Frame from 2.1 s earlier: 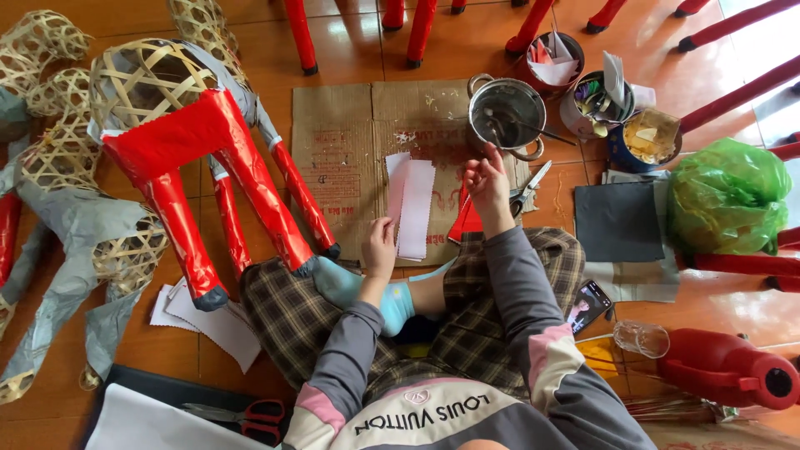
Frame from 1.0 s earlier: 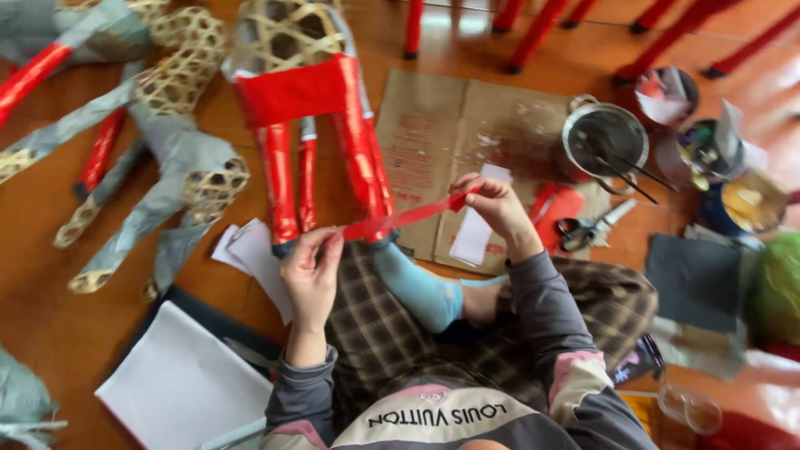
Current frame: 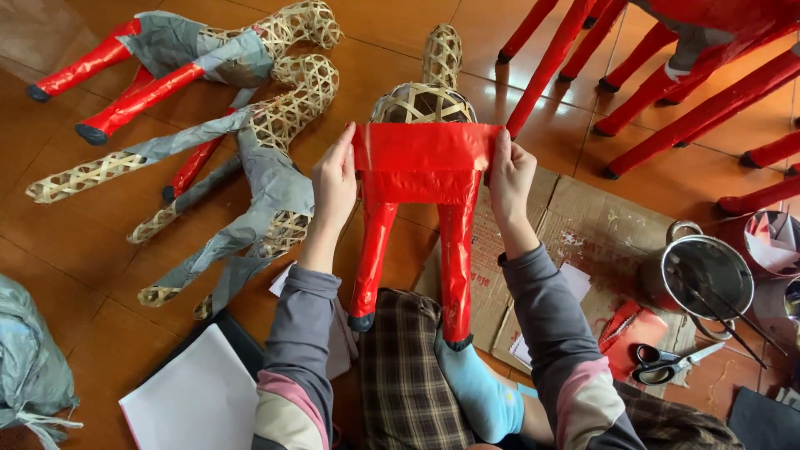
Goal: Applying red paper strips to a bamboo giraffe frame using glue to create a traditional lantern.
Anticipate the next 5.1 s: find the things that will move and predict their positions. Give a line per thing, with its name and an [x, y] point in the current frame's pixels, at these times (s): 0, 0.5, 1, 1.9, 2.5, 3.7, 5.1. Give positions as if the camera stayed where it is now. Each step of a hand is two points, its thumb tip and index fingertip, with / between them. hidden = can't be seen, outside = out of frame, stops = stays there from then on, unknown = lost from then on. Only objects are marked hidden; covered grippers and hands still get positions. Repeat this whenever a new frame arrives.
bamboo giraffe frame with red legs and rump: [422, 162] [419, 165] [421, 166] [418, 170] [458, 153] stops
red paper strip with white back: [428, 146] [422, 149] [422, 152] [418, 158] [443, 125] stops
thin glue brush stick: [729, 328] [729, 328] [729, 328] [729, 328] [729, 328] [692, 282] [606, 270]
left hand: [350, 146]/[355, 122] [354, 149]/[357, 128] [359, 156]/[368, 132] [367, 146]/[379, 146] [301, 197]/[315, 181] [546, 323]/[538, 316] [543, 320]/[538, 313]
right hand: [505, 131]/[490, 168] [496, 134]/[482, 166] [487, 132]/[476, 164] [480, 167]/[475, 139] [521, 249]/[525, 228] [682, 309]/[684, 305] [623, 295]/[616, 287]

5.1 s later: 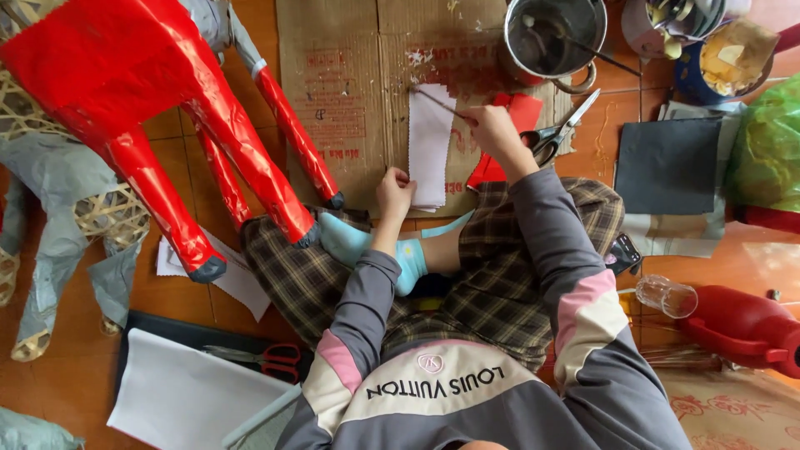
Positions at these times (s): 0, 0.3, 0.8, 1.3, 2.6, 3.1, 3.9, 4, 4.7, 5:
red paper strip with white back: [429, 146] [429, 146] [429, 146] [429, 146] [429, 146] [429, 146] [425, 163] [422, 148] [294, 177] [119, 98]
thin glue brush stick: [444, 105] [456, 163] [451, 183] [461, 137] hidden [538, 50] [564, 79] stops
left hand: [414, 185]/[408, 180] [396, 179]/[408, 168] [395, 181]/[406, 167] [426, 217]/[426, 203] [428, 225]/[424, 214] [418, 216]/[425, 193] [408, 188]/[414, 184] [405, 173]/[410, 170] [178, 251]/[179, 251] outside
right hand: [471, 124]/[464, 118] [494, 154]/[483, 152] [484, 166]/[473, 167] [497, 142]/[491, 140] [481, 131]/[470, 123] [544, 77]/[532, 76] [578, 115]/[565, 114] [539, 115]/[532, 114] [359, 143]/[364, 141] [201, 35]/[196, 34]

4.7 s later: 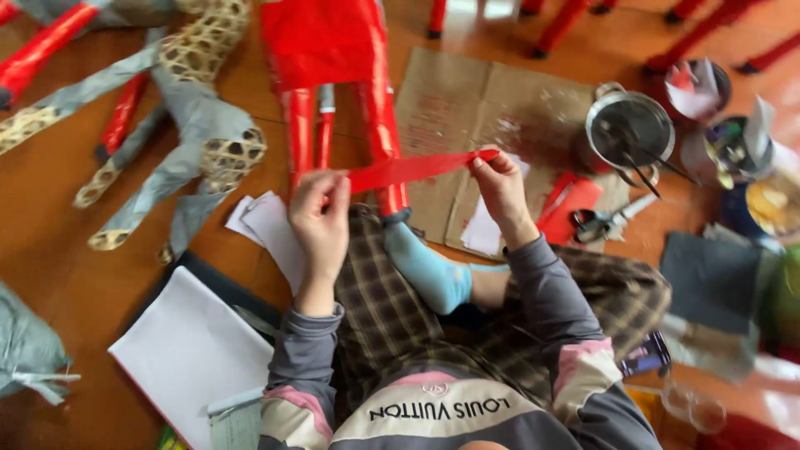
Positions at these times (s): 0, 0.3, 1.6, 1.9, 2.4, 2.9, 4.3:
bamboo giraffe frame with red legs and rump: [325, 44] [325, 44] [306, 21] [305, 24] [307, 27] [313, 26] [323, 39]
red paper strip with white back: [412, 169] [323, 71] outside outside outside outside outside
left hand: [347, 177]/[348, 176] [224, 80]/[224, 72] [239, 1]/outside [238, 8]/outside [251, 12]/[275, 14] [239, 28]/[257, 25] [277, 134]/[295, 128]
right hand: [471, 157]/[476, 157] [418, 46]/[416, 45] outside outside [356, 5]/outside [369, 11]/outside [380, 153]/[392, 120]

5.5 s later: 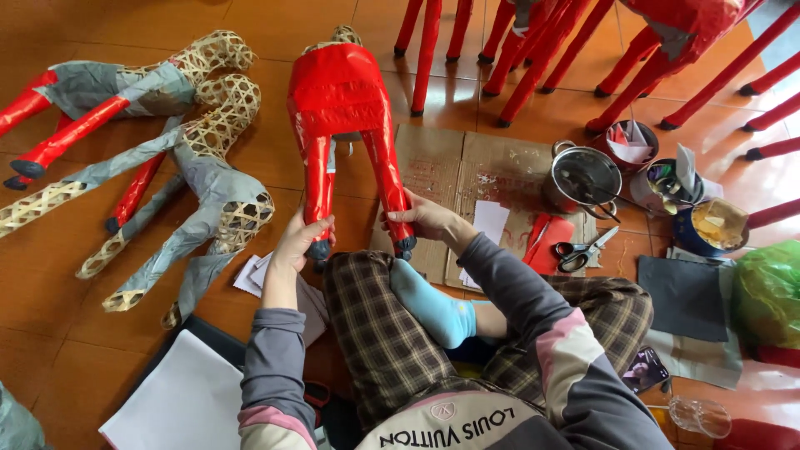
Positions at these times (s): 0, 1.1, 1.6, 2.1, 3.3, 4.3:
bamboo giraffe frame with red legs and rump: [340, 106] [381, 65] [420, 72] [423, 72] [420, 77] [429, 65]
left hand: [335, 215]/[324, 202] [379, 188]/[365, 172] [395, 174]/[379, 159] [398, 180]/[375, 166] [394, 199]/[388, 190] [394, 183]/[387, 179]
right hand: [389, 217]/[386, 184] [435, 178]/[434, 159] [442, 186]/[441, 175] [434, 190]/[434, 181] [434, 180]/[464, 155] [521, 175]/[518, 166]

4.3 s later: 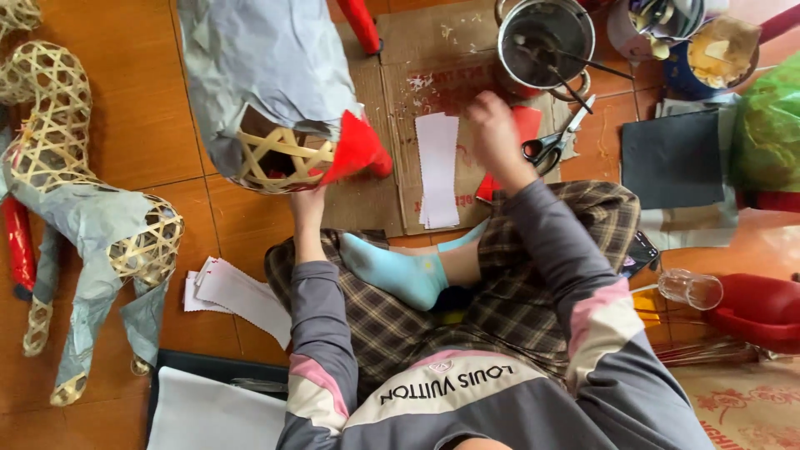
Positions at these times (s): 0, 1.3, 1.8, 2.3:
bamboo giraffe frame with red legs and rump: [278, 81] [317, 92] stops
thin glue brush stick: [571, 90] [524, 81] [465, 136] [472, 142]
left hand: [324, 180]/[315, 175] [446, 186]/[433, 168] [446, 197]/[436, 171] [424, 199]/[436, 176]
right hand: [478, 123]/[471, 112] [542, 113]/[536, 109] [497, 151]/[488, 144] [512, 149]/[502, 144]

